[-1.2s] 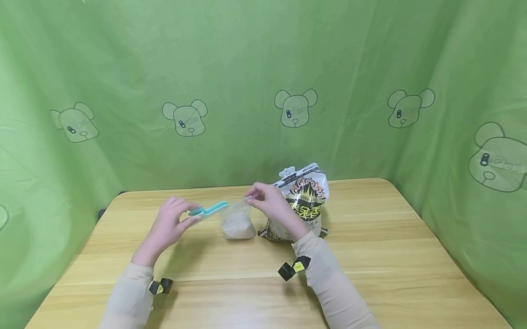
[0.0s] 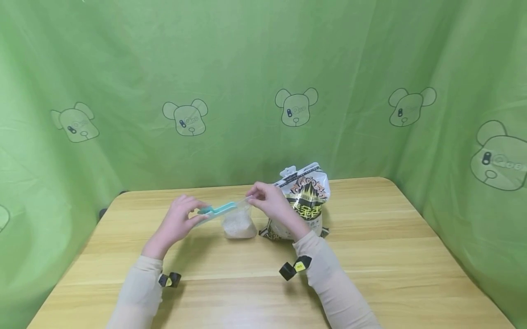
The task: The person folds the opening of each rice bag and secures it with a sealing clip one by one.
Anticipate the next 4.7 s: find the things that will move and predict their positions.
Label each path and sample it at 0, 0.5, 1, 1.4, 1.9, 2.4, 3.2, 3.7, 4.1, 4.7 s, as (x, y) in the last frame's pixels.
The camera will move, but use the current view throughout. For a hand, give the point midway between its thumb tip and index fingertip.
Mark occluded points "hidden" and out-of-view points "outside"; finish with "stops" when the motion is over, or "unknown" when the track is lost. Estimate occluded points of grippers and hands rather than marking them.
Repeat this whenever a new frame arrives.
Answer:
teal sealing clip: (217, 210) (218, 210) (218, 209) (219, 210) (221, 208) (225, 207) (228, 205) (229, 206) stops

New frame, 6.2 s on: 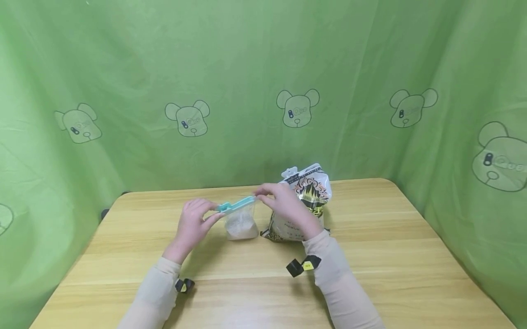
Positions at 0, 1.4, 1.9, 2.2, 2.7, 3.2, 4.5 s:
left hand: (236, 211) (237, 211) (240, 210) (241, 210) (241, 210) (242, 210) (245, 206)
right hand: (269, 194) (274, 208) (273, 208) (273, 208) (274, 209) (274, 209) (266, 219)

